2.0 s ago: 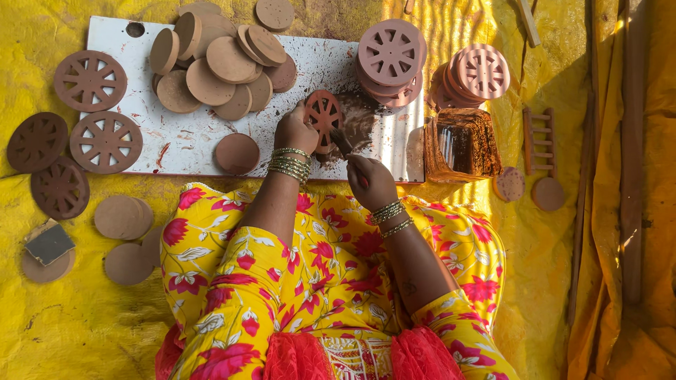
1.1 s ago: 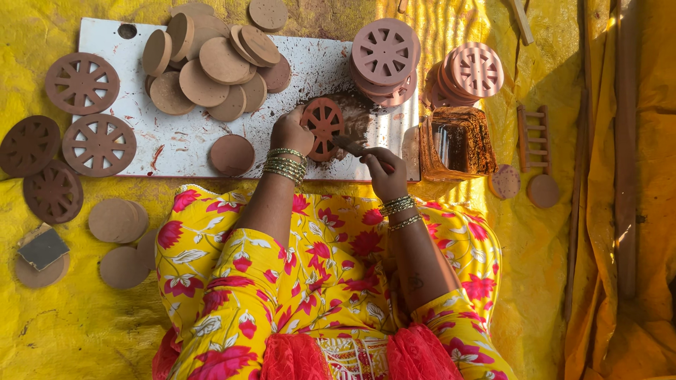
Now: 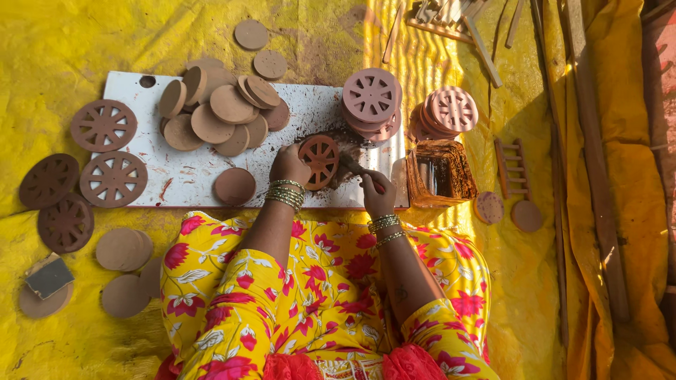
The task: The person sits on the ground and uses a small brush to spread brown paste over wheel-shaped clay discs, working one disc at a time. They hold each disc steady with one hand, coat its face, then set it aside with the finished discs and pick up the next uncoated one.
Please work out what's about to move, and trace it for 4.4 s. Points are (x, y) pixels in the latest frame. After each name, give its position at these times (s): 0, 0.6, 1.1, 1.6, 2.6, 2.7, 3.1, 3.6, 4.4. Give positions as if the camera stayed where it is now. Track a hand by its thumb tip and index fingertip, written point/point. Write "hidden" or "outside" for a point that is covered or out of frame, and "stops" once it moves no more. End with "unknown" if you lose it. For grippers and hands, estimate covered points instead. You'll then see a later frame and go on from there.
brown-coated spoked clay wheel: (317, 161) (312, 155) (292, 164) (303, 165) (296, 160) (300, 156) (297, 158) (293, 153) (298, 156)
small red-handled brush: (360, 172) (341, 192) (363, 169) (344, 173) (365, 165) (370, 160) (330, 176) (331, 193) (339, 179)
left hand: (302, 159)/(299, 147) (293, 149)/(295, 139) (292, 143)/(288, 144) (290, 167)/(291, 155) (290, 151)/(285, 151) (290, 150)/(285, 146) (288, 150)/(288, 151) (280, 147)/(277, 145) (281, 149)/(279, 149)
right hand: (366, 173)/(363, 168) (351, 191)/(344, 188) (373, 172)/(367, 165) (359, 181)/(351, 173) (374, 168)/(367, 163) (379, 164)/(372, 158) (342, 182)/(335, 174) (343, 193)/(335, 189) (347, 177)/(341, 176)

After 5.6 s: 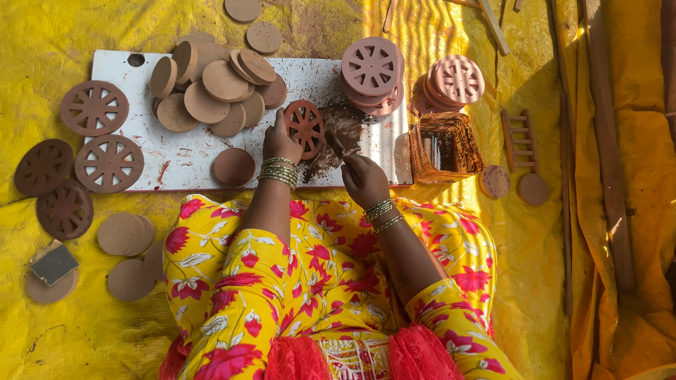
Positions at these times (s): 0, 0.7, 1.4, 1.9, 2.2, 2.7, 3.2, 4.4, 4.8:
brown-coated spoked clay wheel: (304, 129) (309, 146) (304, 149) (304, 158) (305, 159) (310, 165) (311, 164) (304, 109) (310, 106)
small red-handled brush: (342, 156) (341, 160) (342, 157) (345, 162) (339, 163) (339, 159) (346, 151) (322, 154) (317, 156)
left hand: (296, 138)/(280, 106) (301, 150)/(280, 123) (289, 153)/(276, 125) (288, 162)/(282, 134) (287, 163)/(282, 133) (289, 168)/(295, 140) (289, 162)/(293, 154) (290, 118)/(285, 105) (294, 121)/(292, 110)
right hand: (342, 167)/(344, 158) (342, 170)/(342, 162) (340, 168)/(339, 161) (346, 171)/(346, 163) (341, 172)/(340, 164) (340, 171)/(339, 160) (346, 162)/(347, 151) (326, 170)/(323, 158) (322, 178)/(317, 157)

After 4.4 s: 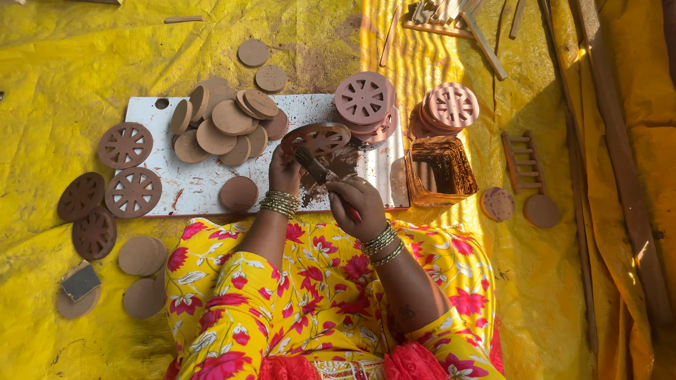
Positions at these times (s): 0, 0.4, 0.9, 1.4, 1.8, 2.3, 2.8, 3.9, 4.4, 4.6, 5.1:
brown-coated spoked clay wheel: (316, 140) (321, 137) (332, 148) (329, 145) (344, 161) (338, 150) (333, 148) (320, 138) (289, 124) (292, 124) (72, 211)
small red-handled brush: (327, 180) (323, 183) (336, 181) (338, 183) (347, 179) (351, 175) (351, 171) (324, 179) (357, 163) (347, 167) (368, 160)
left hand: (304, 149)/(299, 137) (307, 151)/(305, 142) (315, 160)/(313, 148) (309, 157)/(307, 146) (320, 165)/(321, 153) (320, 162)/(320, 150) (319, 157)/(315, 142) (311, 152)/(304, 143) (291, 146)/(281, 139) (295, 143)/(284, 134) (121, 206)/(106, 209)
right hand: (332, 196)/(328, 184) (329, 203)/(323, 183) (344, 190)/(336, 181) (345, 192)/(337, 182) (355, 185)/(347, 178) (359, 181)/(351, 174) (359, 180)/(353, 171) (330, 198)/(324, 182) (355, 173)/(355, 161) (349, 179)/(349, 164) (367, 164)/(368, 155)

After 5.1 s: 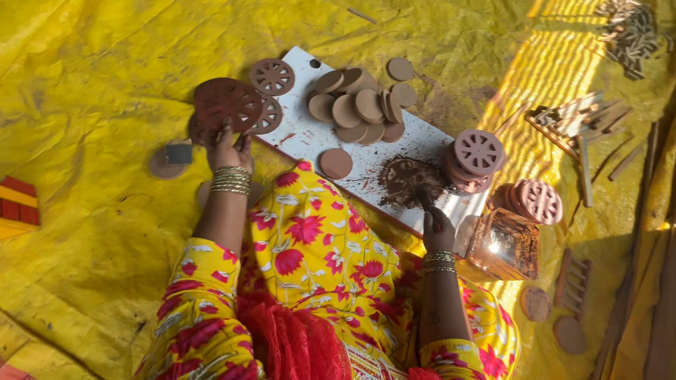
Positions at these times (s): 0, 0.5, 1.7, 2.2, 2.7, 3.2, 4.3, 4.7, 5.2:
brown-coated spoked clay wheel: (227, 106) (156, 174) (183, 144) stops
small red-handled brush: (429, 209) (443, 213) (450, 212) (474, 193) (486, 213) (457, 224) (457, 239) stops
left hand: (228, 123)/(214, 118) (169, 186)/(161, 182) (229, 192)/(230, 189) (219, 206)/(215, 200) (225, 220)/(221, 212) (237, 222)/(231, 214) (423, 217)/(426, 196) (408, 221)/(413, 201) (421, 215)/(425, 197)
right hand: (426, 211)/(430, 205) (442, 222)/(446, 215) (450, 215)/(453, 207) (488, 197)/(482, 191) (501, 212)/(493, 206) (458, 229)/(459, 223) (467, 245)/(466, 242) stops

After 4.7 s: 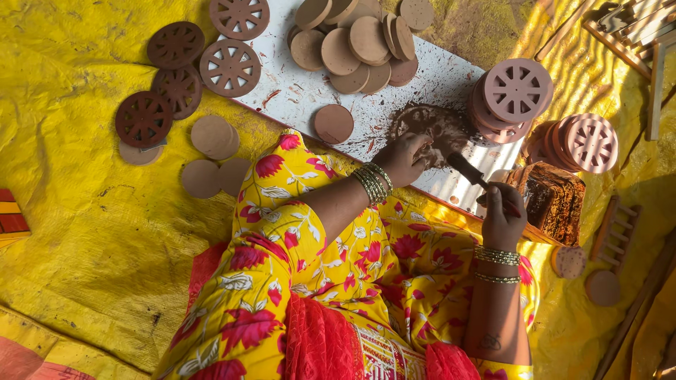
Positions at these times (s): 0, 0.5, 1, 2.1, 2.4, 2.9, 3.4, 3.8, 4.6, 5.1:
small red-handled brush: (480, 180) (477, 179) (479, 182) (465, 179) (457, 179) (452, 175) (450, 177) (574, 200) (550, 209) (551, 206)
left hand: (424, 162)/(429, 139) (439, 154)/(443, 133) (453, 156)/(458, 136) (442, 158)/(448, 142) (432, 159)/(438, 142) (425, 158)/(431, 139) (417, 161)/(426, 141) (404, 162)/(412, 144) (393, 161)/(401, 143) (396, 162)/(402, 144)
right hand: (495, 189)/(492, 187) (490, 185)/(489, 181) (487, 186)/(487, 182) (470, 185)/(469, 180) (459, 184)/(461, 179) (453, 183)/(456, 177) (451, 182)/(453, 177) (572, 213)/(570, 207) (544, 214)/(537, 216) (548, 212)/(540, 217)

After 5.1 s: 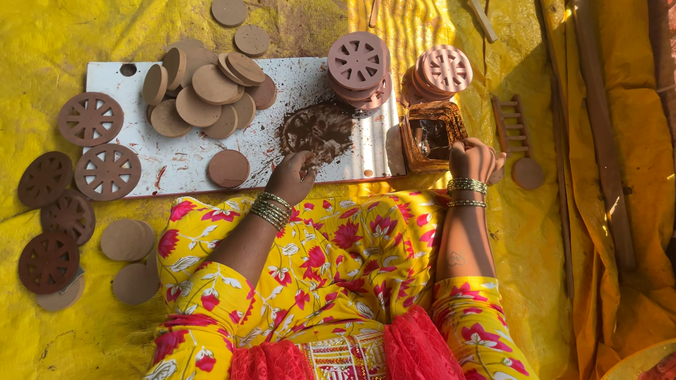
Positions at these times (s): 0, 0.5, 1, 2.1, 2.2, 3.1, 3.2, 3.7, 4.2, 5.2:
small red-handled brush: (457, 138) (458, 141) (452, 133) (442, 132) (444, 131) (437, 147) (441, 143) (418, 142) (415, 122) (490, 147)
pale pink spoked clay wheel: (357, 60) (357, 60) (357, 60) (357, 60) (357, 60) (357, 60) (357, 60) (351, 57) (281, 88) (262, 151)
left hand: (314, 173)/(312, 155) (311, 173)/(309, 158) (305, 159)/(301, 142) (282, 89)/(309, 55) (256, 72)/(272, 30) (307, 100)/(312, 92) (312, 99)/(321, 81) (325, 89)/(329, 75) (253, 90)/(255, 96) (263, 138)/(260, 132)
right hand: (458, 144)/(456, 151) (457, 145)/(457, 149) (449, 129)/(452, 132) (440, 125)/(445, 125) (442, 125)/(447, 123) (447, 139)/(445, 144) (445, 137)/(443, 140) (418, 139)/(418, 144) (416, 129)/(416, 126) (519, 150)/(511, 148)

